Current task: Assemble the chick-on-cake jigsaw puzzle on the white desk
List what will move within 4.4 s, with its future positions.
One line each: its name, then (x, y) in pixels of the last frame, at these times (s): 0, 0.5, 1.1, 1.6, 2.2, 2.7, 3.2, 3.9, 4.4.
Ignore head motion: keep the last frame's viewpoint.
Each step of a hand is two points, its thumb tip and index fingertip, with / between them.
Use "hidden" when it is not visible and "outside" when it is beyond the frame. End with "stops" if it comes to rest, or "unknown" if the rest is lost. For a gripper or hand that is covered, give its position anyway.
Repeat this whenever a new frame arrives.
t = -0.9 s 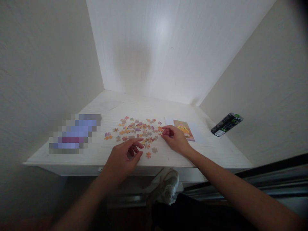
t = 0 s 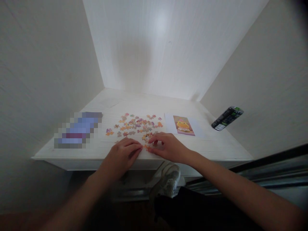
orange jigsaw piece: (147, 148) (146, 149) (147, 149) (147, 147) hidden hidden hidden hidden (166, 126)
left hand: (140, 150)/(143, 149) (140, 151)/(143, 152) (143, 153)/(145, 155) (142, 156)/(147, 151) (134, 147)/(136, 135) (128, 146)/(131, 136) (134, 150)/(136, 142) (135, 151)/(141, 143) (159, 151)/(158, 136)
right hand: (151, 150)/(149, 144) (150, 150)/(148, 151) (151, 152)/(147, 153) (151, 152)/(147, 152) (150, 150)/(145, 150) (149, 147)/(146, 147) (149, 149)/(149, 149) (151, 148)/(149, 147) (170, 127)/(168, 126)

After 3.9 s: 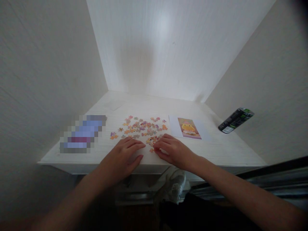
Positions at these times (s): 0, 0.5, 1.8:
orange jigsaw piece: hidden (171, 129) (165, 127)
left hand: (140, 155)/(146, 147) (165, 156)/(164, 140) (160, 127)/(162, 129)
right hand: (156, 152)/(155, 152) (175, 130)/(174, 128) (167, 129)/(164, 129)

